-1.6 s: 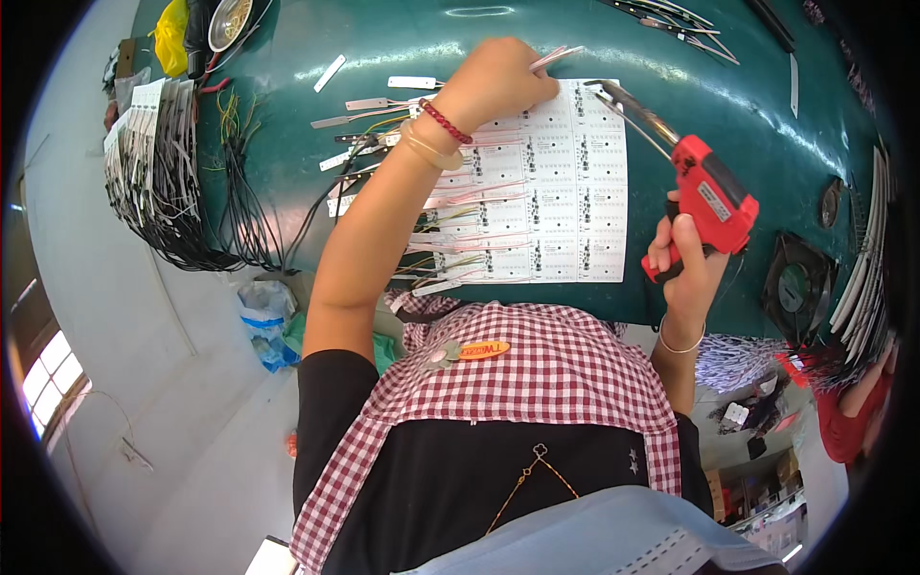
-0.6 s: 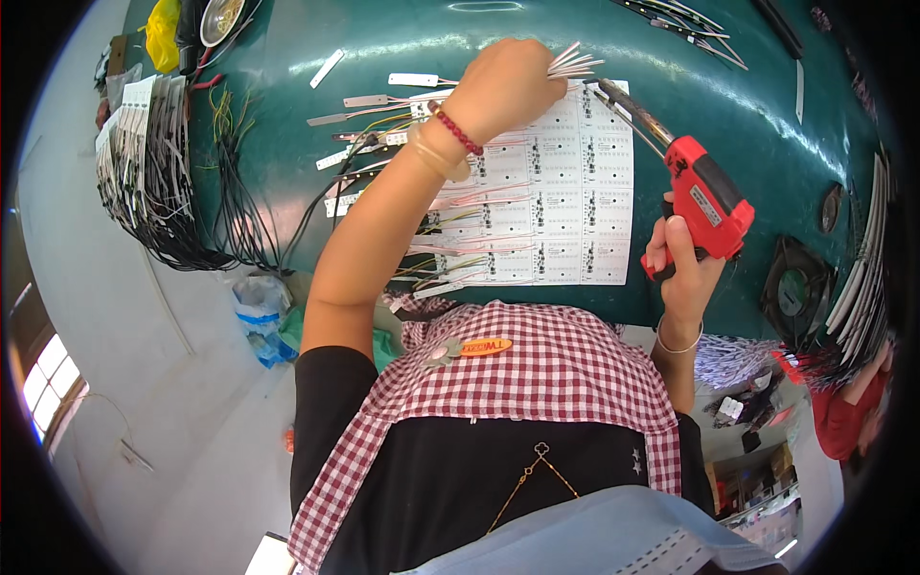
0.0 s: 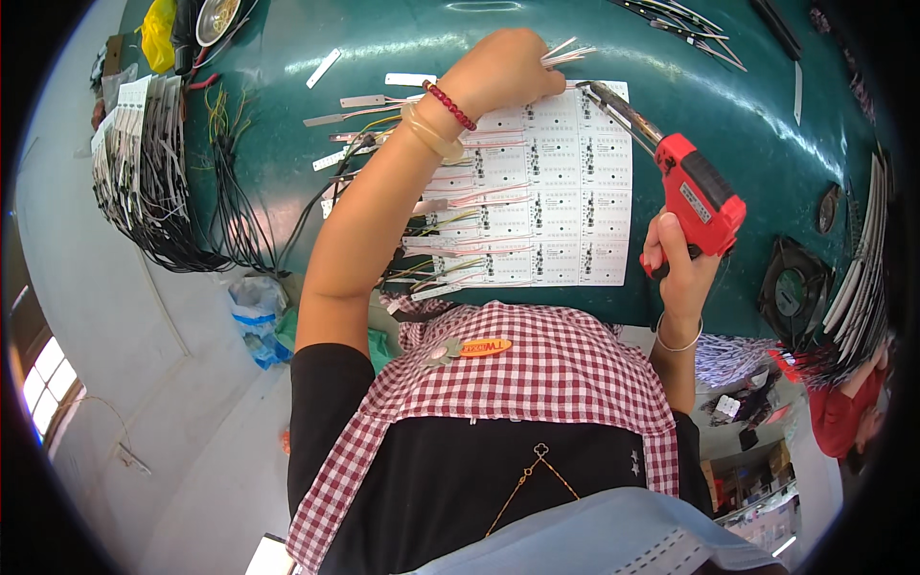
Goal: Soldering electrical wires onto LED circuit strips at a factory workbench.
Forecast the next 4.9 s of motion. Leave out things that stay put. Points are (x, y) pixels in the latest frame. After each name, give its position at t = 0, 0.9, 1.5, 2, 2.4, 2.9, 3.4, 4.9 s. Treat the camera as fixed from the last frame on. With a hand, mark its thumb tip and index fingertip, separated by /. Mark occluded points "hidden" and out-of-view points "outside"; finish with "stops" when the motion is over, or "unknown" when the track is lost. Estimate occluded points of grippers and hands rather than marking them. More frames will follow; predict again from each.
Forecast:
red soldering gun: (693, 185) (703, 193) (815, 251) (752, 238) (708, 231) (693, 213) (695, 215) (712, 231)
bunch of LED strips with pink and white wires: (555, 57) (560, 61) (550, 79) (541, 96) (554, 99) stops
left hand: (558, 81)/(526, 83) (556, 79)/(528, 78) outside (552, 117)/(540, 120) stops
right hand: (666, 215)/(662, 214) (672, 221)/(667, 204) (781, 268)/(777, 226) unknown

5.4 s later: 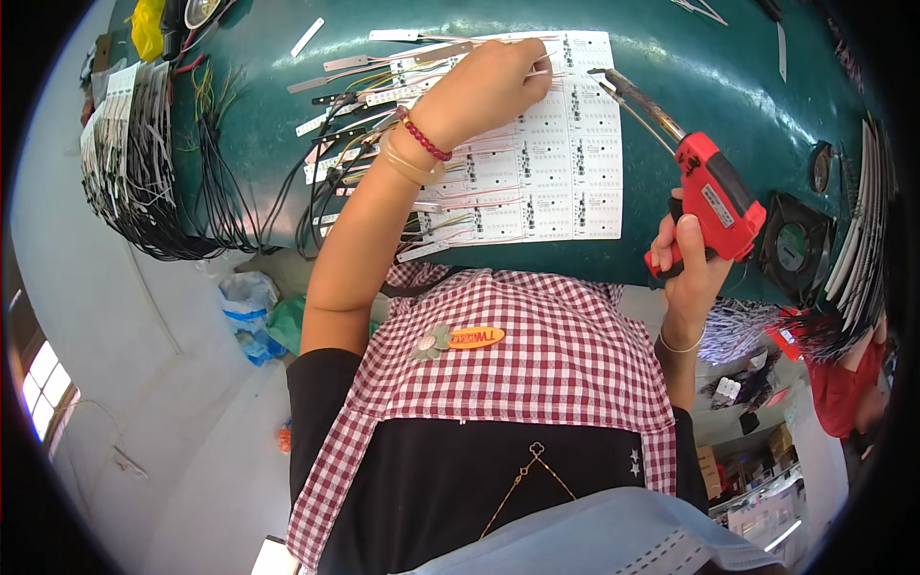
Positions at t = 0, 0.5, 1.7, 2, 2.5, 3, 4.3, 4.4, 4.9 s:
red soldering gun: (713, 185) (714, 201) (690, 187) (693, 225) (676, 239) (677, 244) (691, 202) (690, 199) (680, 193)
bunch of LED strips with pink and white wires: (540, 65) (527, 43) (550, 75) (556, 116) (555, 122) (556, 122) (551, 81) stops
left hand: (547, 79)/(536, 71) (535, 56)/(526, 45) (546, 86)/(533, 88) (559, 119)/(537, 117) (556, 125)/(537, 121) (556, 125)/(537, 122) (550, 85)/(537, 86) stops
right hand: (687, 215)/(680, 188) (690, 227)/(681, 201) (667, 218)/(660, 196) (668, 252)/(664, 226) (648, 267)/(645, 242) (648, 270)/(646, 242) (667, 228)/(662, 202) (664, 228)/(659, 202) (655, 223)/(651, 207)

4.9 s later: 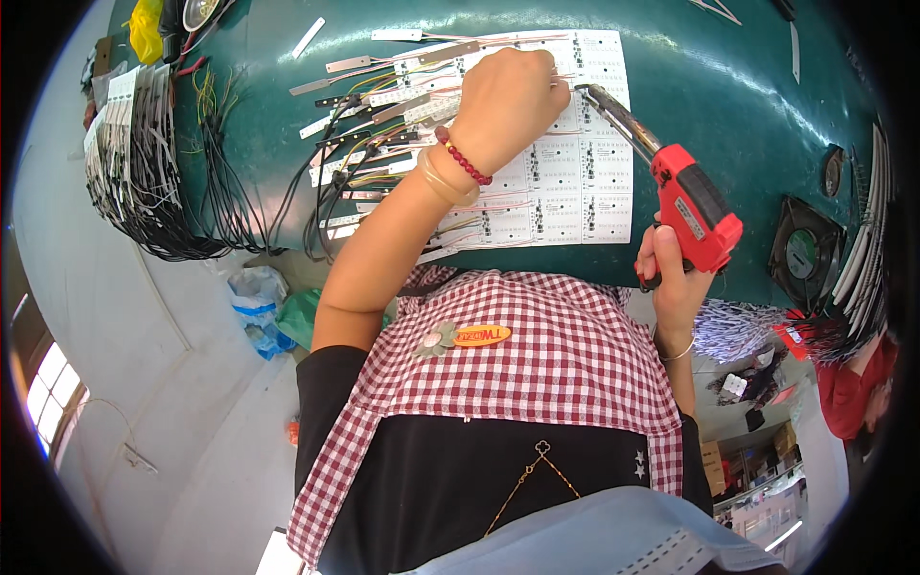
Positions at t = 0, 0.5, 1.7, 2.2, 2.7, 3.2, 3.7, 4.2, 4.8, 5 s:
red soldering gun: (689, 198) (699, 198) (709, 200) (709, 199) (690, 195) (694, 195) (694, 196) (699, 200) (695, 197) (711, 205)
right hand: (663, 229)/(659, 212) (669, 229)/(668, 204) (678, 229)/(675, 207) (682, 230)/(678, 208) (662, 227)/(659, 212) (669, 226)/(663, 211) (666, 225)/(662, 213) (672, 230)/(671, 206) (666, 228)/(663, 218) (678, 233)/(675, 210)

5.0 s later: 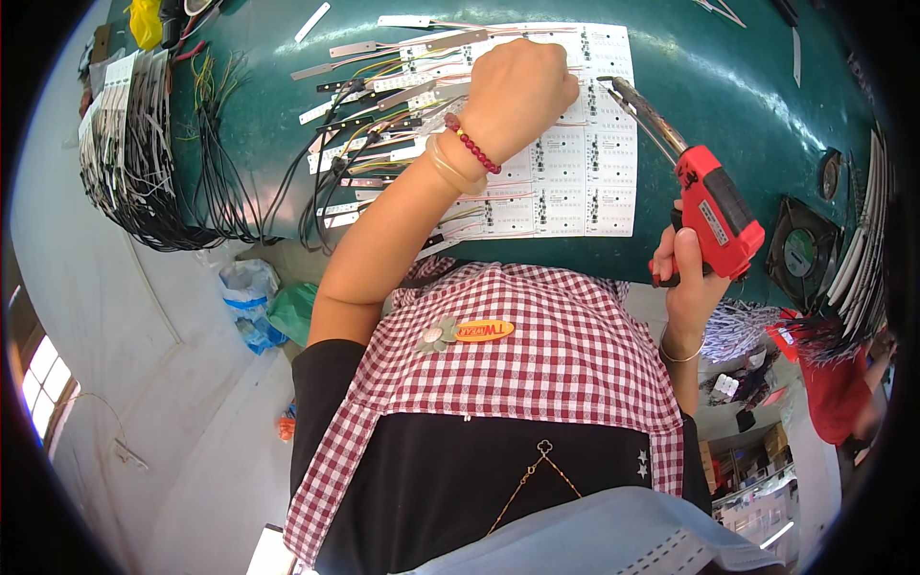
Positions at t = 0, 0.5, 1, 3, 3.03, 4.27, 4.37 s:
red soldering gun: (713, 201) (726, 215) (714, 257) (691, 251) (692, 251) (682, 249) (682, 249)
bunch of LED strips with pink and white wires: (571, 72) (562, 107) (553, 145) (566, 122) stops
left hand: (563, 77)/(547, 78) (460, 0)/(461, 10) (559, 147)/(545, 147) (570, 124)/(548, 124) stops
right hand: (681, 228)/(678, 205) (696, 238)/(692, 210) (689, 278)/(685, 247) (659, 274)/(661, 244) (660, 274)/(662, 244) (650, 272)/(653, 244) (649, 272)/(650, 248)

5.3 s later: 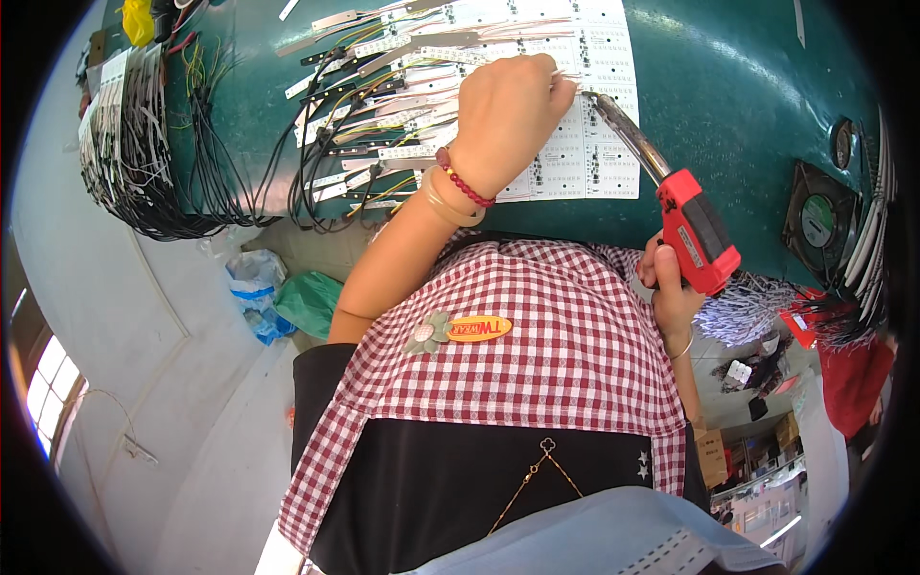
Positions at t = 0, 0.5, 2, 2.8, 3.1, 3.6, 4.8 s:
red soldering gun: (691, 221) (712, 231) (686, 259) (702, 265) (703, 267) (699, 271) (677, 265)
bunch of LED strips with pink and white wires: (561, 76) (562, 73) (567, 117) hidden hidden hidden hidden
left hand: (568, 86)/(542, 87) (564, 83)/(545, 82) (566, 123)/(544, 126) (554, 121)/(546, 116) (551, 116)/(541, 108) (578, 138)/(571, 132) (563, 138)/(559, 136)
right hand: (655, 249)/(654, 223) (680, 254)/(680, 217) (654, 280)/(648, 268) (670, 286)/(672, 246) (672, 289)/(674, 248) (668, 292)/(670, 253) (648, 287)/(646, 274)

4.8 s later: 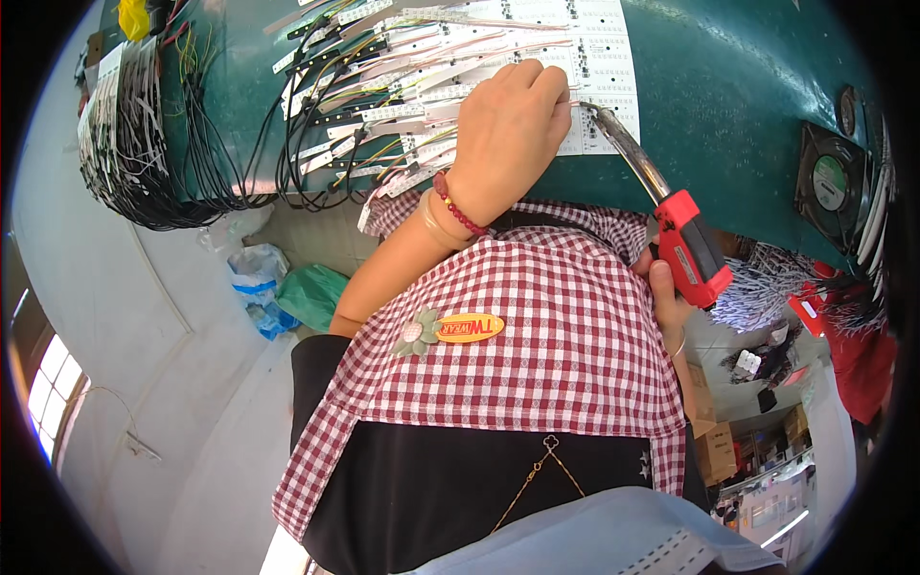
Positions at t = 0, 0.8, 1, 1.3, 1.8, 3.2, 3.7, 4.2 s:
red soldering gun: (686, 237) (679, 244) (679, 247) (684, 244) (693, 246) (807, 201) (829, 180) (850, 215)
left hand: (558, 102)/(553, 101) (562, 100)/(552, 99) (564, 101)/(552, 101) (564, 99)/(551, 102) (561, 93)/(546, 97) outside outside outside
right hand: (656, 261)/(653, 248) (643, 267)/(638, 249) (640, 269)/(636, 252) (643, 264)/(640, 248) (656, 259)/(650, 247) (788, 222)/(777, 180) (807, 197)/(794, 151) (827, 229)/(815, 178)

